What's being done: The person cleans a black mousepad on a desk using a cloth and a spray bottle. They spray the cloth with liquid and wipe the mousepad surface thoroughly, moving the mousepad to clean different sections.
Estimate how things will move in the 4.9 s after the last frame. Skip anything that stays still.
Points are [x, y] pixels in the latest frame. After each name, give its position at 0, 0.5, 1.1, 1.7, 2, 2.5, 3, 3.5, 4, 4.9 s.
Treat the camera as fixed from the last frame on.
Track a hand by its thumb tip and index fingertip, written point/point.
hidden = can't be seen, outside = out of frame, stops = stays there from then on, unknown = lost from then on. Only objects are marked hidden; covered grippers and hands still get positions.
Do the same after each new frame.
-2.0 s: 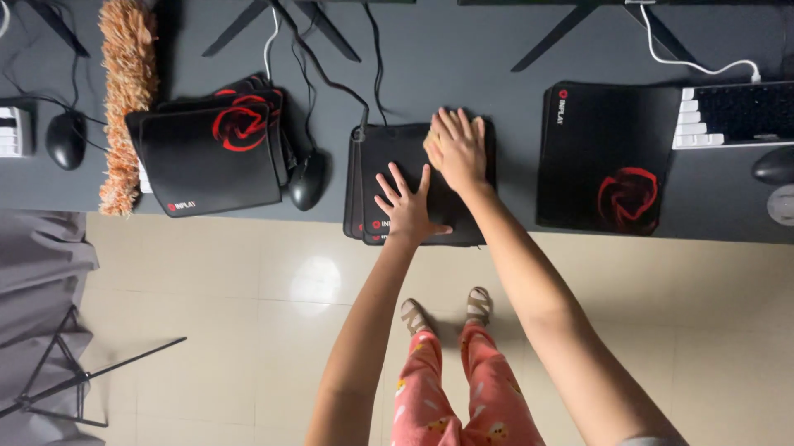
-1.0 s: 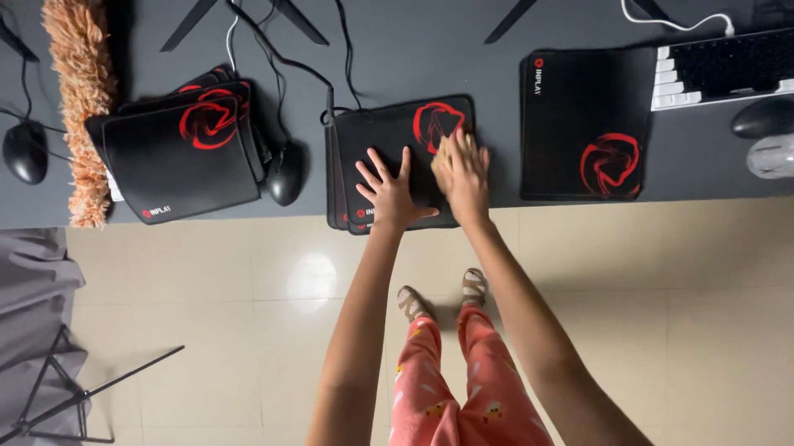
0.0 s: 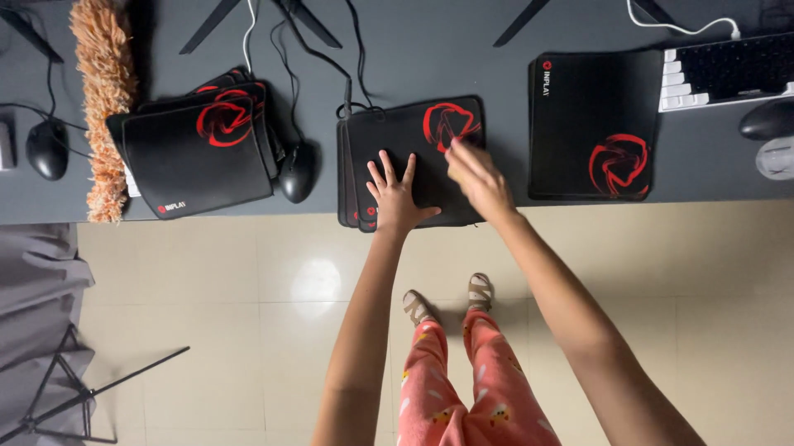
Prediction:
tan cleaning cloth: [456, 149] [452, 184] [389, 187] [359, 167] [360, 157] [378, 189] [399, 189] hidden hidden [394, 153]
left hand: [438, 212]/[411, 150] [386, 210]/[349, 182] [361, 211]/[347, 196] [364, 210]/[350, 196] [363, 213]/[354, 198] [357, 211]/[354, 197] [375, 206]/[366, 187] [363, 196]/[358, 176] [376, 196]/[364, 176] [414, 200]/[391, 174]
right hand: [455, 172]/[448, 152] [443, 191]/[434, 166] [388, 207]/[378, 184] [359, 176]/[362, 160] [361, 171]/[363, 150] [366, 216]/[353, 202] [384, 215]/[372, 196] [439, 216]/[431, 188] [421, 200]/[412, 177] [393, 155]/[391, 127]

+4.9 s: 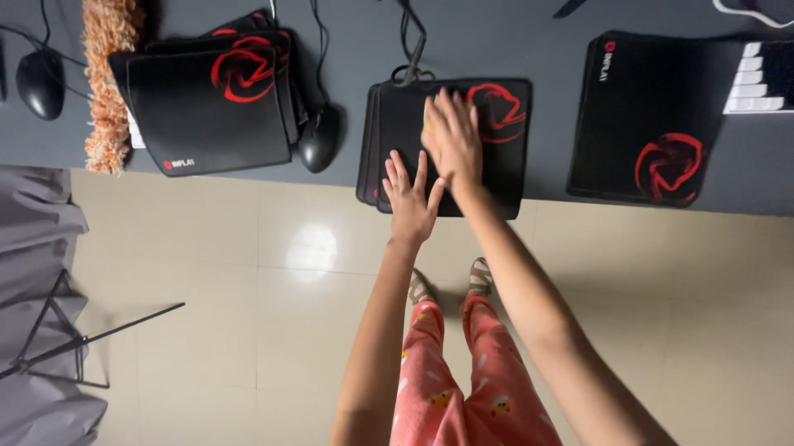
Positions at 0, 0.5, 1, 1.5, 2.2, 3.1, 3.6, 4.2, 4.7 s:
tan cleaning cloth: [429, 128] [498, 109] [494, 182] [453, 112] [443, 120] [524, 149] [624, 175] [626, 196] [702, 210]
black mousepad with red logo: [453, 144] [453, 144] [453, 144] [453, 144] [453, 144] [460, 151] [603, 93] [602, 121] [581, 117]
left hand: [446, 181]/[422, 150] [449, 189]/[437, 154] [450, 192]/[437, 157] [451, 192]/[437, 156] [436, 202]/[427, 169] [463, 192]/[461, 193] [544, 132]/[536, 125] [578, 168]/[587, 134] [712, 202]/[693, 187]
right hand: [427, 129]/[430, 98] [494, 107]/[500, 75] [491, 187]/[504, 154] [448, 108]/[459, 76] [437, 124]/[435, 93] [506, 121]/[510, 105] [649, 140]/[668, 133] [644, 180]/[666, 160] [736, 213]/[740, 199]

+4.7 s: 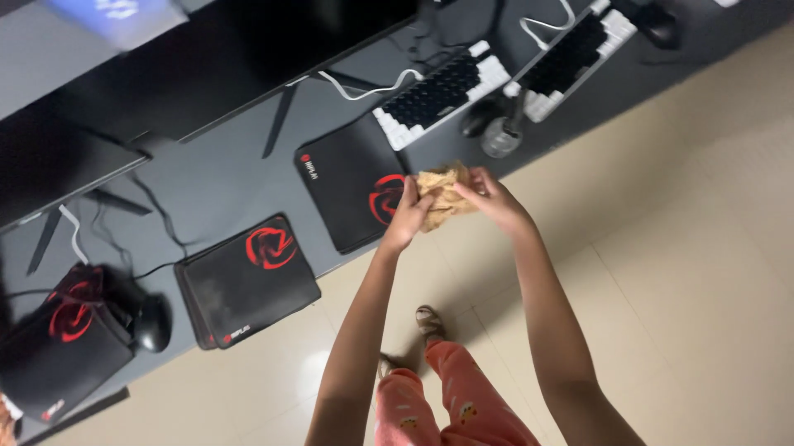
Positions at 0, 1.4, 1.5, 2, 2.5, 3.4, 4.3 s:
tan cleaning cloth: [443, 196] [465, 180] [460, 181] [469, 177] [537, 188] [566, 232] [496, 217]
clear spray bottle with black trigger: [502, 134] [501, 136] [497, 153] [527, 258] [540, 328] [563, 377] [528, 309]
left hand: [437, 189]/[431, 183] [453, 147]/[452, 139] [457, 153]/[453, 147] [469, 153]/[473, 154] [540, 160]/[545, 151] [545, 199]/[562, 188] [482, 195]/[502, 175]
right hand: [456, 186]/[461, 172] [493, 138]/[508, 99] [490, 145]/[502, 110] [512, 228]/[513, 218] [537, 288]/[538, 282] [563, 351]/[562, 341] [522, 282]/[518, 273]

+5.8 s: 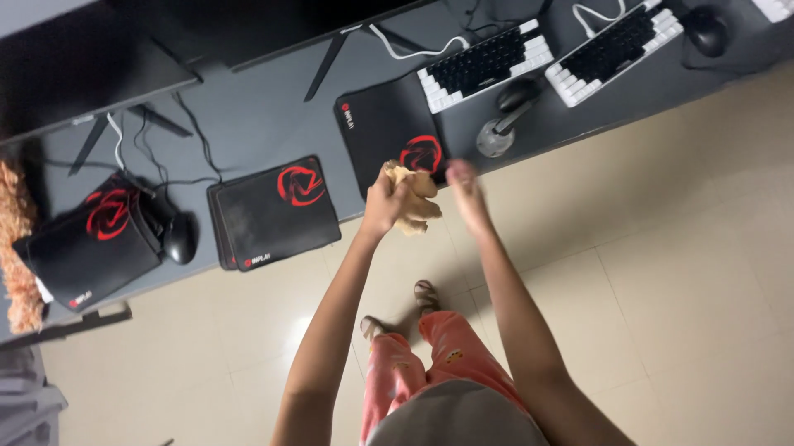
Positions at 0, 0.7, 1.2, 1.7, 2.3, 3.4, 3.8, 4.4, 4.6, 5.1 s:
tan cleaning cloth: [413, 198] [239, 228] [240, 207] [238, 209] [273, 195] [287, 208] [314, 169] [320, 172] [328, 180] [275, 221]
left hand: [409, 178]/[402, 172] [240, 250]/[240, 251] [271, 264]/[243, 253] [271, 263]/[249, 252] [292, 241]/[255, 228] [304, 238]/[254, 208] [305, 234]/[254, 206] [307, 234]/[267, 204] [307, 231]/[267, 201] [248, 249]/[224, 229]
right hand: [448, 175]/[453, 162] [232, 227]/[230, 202] [215, 218]/[201, 207] [217, 216]/[204, 204] [257, 200]/[247, 186] [279, 220]/[279, 206] [277, 157]/[286, 155] [287, 148]/[298, 148] [299, 158]/[310, 154] [229, 215]/[238, 215]

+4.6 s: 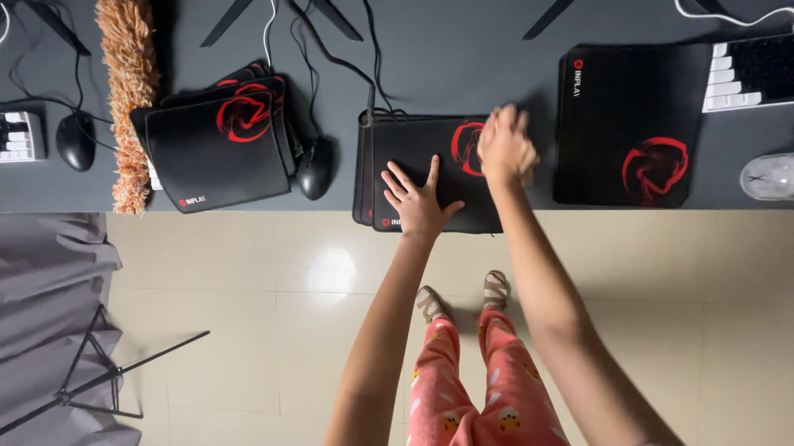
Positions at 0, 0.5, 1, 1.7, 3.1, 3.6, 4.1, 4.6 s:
tan cleaning cloth: [514, 154] [439, 183] [375, 173] hidden [389, 169] [433, 184] [410, 168] [477, 205]
left hand: [463, 203]/[435, 153] [392, 201]/[372, 168] [371, 200]/[363, 195] [372, 213]/[358, 199] [354, 195]/[355, 187] [356, 200]/[353, 186] [364, 191]/[363, 169] [443, 208]/[423, 174]
right hand: [491, 114]/[505, 113] [386, 156]/[398, 159] [369, 193]/[370, 175] [363, 193]/[374, 193] [363, 199]/[364, 173] [412, 200]/[399, 176] [371, 177]/[366, 147] [468, 206]/[463, 182]

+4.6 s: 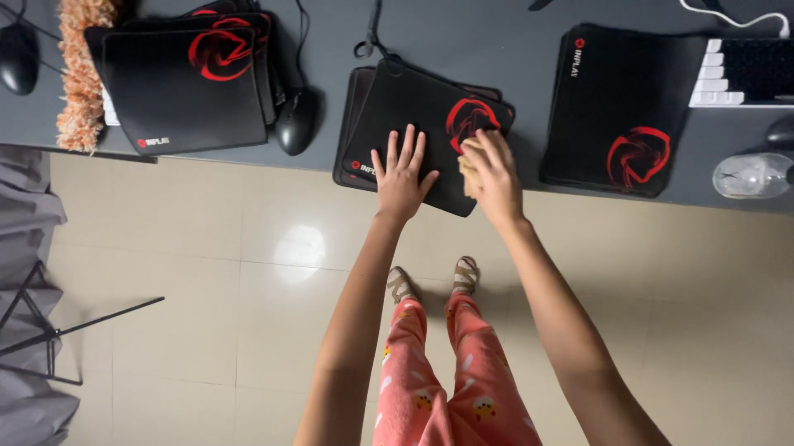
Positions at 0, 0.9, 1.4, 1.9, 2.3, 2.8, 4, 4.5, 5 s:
tan cleaning cloth: [476, 168] [501, 120] [456, 111] [445, 120] [490, 133] [491, 108] [464, 122] [489, 102] [483, 151]
black mousepad with red logo: [427, 136] [429, 126] [426, 103] [428, 104] [428, 104] [428, 104] [428, 104] [425, 100] [429, 94]
left hand: [440, 172]/[422, 135] [435, 213]/[446, 151] [447, 181]/[421, 113] [416, 138]/[409, 110] [434, 147]/[408, 105] [432, 155]/[410, 106] [393, 157]/[355, 115] [382, 147]/[344, 123] [410, 121]/[400, 116]
right hand: [467, 170]/[464, 143] [493, 99]/[496, 98] [446, 115]/[454, 92] [408, 139]/[409, 110] [472, 155]/[466, 123] [463, 124]/[471, 90] [442, 131]/[441, 102] [468, 110]/[473, 81] [475, 131]/[487, 135]

